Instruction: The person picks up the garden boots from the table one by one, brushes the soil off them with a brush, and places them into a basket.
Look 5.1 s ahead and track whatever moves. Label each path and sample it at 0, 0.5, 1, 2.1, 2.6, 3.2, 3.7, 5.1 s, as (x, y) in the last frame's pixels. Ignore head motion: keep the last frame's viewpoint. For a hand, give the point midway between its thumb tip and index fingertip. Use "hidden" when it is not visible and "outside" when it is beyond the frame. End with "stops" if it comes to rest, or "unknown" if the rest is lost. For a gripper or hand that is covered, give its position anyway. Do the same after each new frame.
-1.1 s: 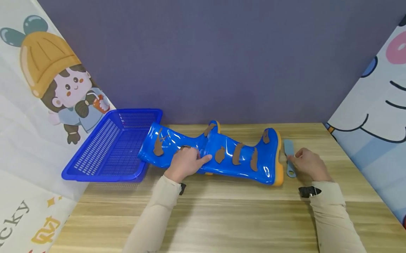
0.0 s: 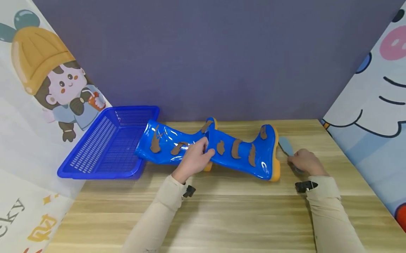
blue rubber boot with yellow sole: (244, 153) (247, 147) (252, 143) (251, 141) stops
light blue cleaning brush: (291, 155) (296, 145) (296, 134) (294, 132) (296, 130) (286, 125) (261, 119) (247, 136)
left hand: (212, 152) (218, 135) (230, 127) (230, 124) (227, 122) stops
right hand: (296, 164) (298, 153) (297, 142) (293, 140) (294, 137) (289, 134) (268, 135) (254, 144)

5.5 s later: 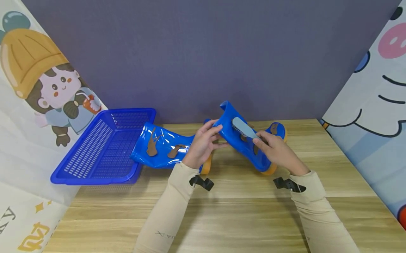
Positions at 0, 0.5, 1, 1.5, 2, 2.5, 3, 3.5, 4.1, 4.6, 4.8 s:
light blue cleaning brush: (250, 133) (251, 132) (252, 132) (254, 130) (252, 129) (255, 126) (252, 126) (254, 125) (257, 124) stops
right hand: (257, 143) (257, 142) (258, 141) (259, 138) (257, 136) (261, 133) (258, 133) (260, 131) stops

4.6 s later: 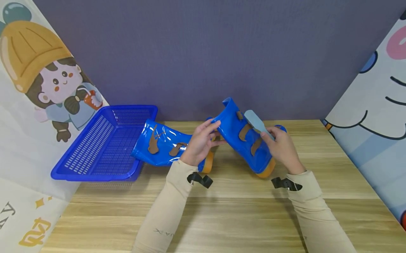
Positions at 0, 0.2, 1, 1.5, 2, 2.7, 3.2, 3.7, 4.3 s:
light blue cleaning brush: (261, 126) (261, 124) (277, 122) (258, 138) (251, 145) (255, 139) (258, 136) (262, 133) (261, 134)
right hand: (265, 132) (266, 131) (283, 131) (267, 146) (259, 154) (262, 148) (264, 145) (267, 142) (267, 142)

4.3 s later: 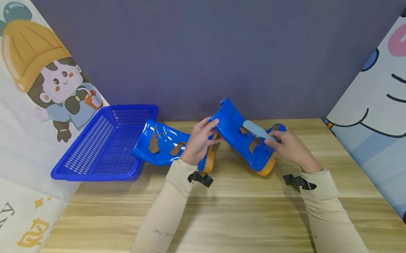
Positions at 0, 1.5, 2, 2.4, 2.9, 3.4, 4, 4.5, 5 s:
light blue cleaning brush: (262, 133) (266, 134) (269, 130) (275, 126) (267, 131) (262, 147) (264, 157) (265, 155) (269, 147)
right hand: (269, 141) (273, 141) (276, 136) (282, 135) (275, 139) (273, 154) (276, 165) (277, 163) (278, 157)

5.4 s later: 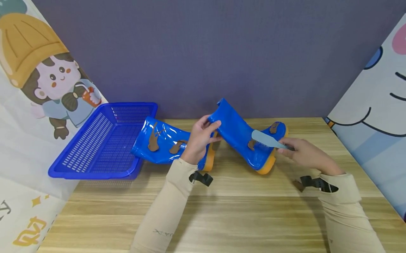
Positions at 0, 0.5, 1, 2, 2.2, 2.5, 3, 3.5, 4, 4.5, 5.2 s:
light blue cleaning brush: (272, 142) (266, 155) (269, 147) (265, 153) (265, 153) (267, 150) (270, 144) (272, 139) (272, 136) (277, 133) (274, 135)
right hand: (280, 152) (278, 164) (278, 156) (276, 161) (276, 163) (276, 159) (279, 152) (279, 147) (280, 144) (285, 142) (282, 143)

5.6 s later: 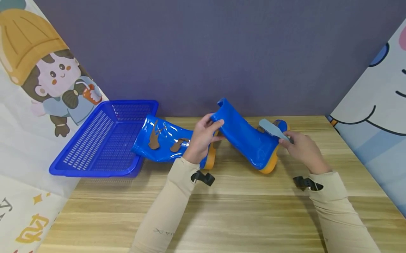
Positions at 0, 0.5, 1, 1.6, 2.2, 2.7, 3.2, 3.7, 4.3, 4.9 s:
light blue cleaning brush: (276, 131) (284, 125) (287, 128) (285, 137) (291, 131) (296, 126) (299, 127) (300, 125) (302, 128) (307, 126)
right hand: (283, 137) (291, 132) (296, 133) (295, 140) (302, 135) (307, 132) (308, 133) (309, 131) (311, 133) (317, 131)

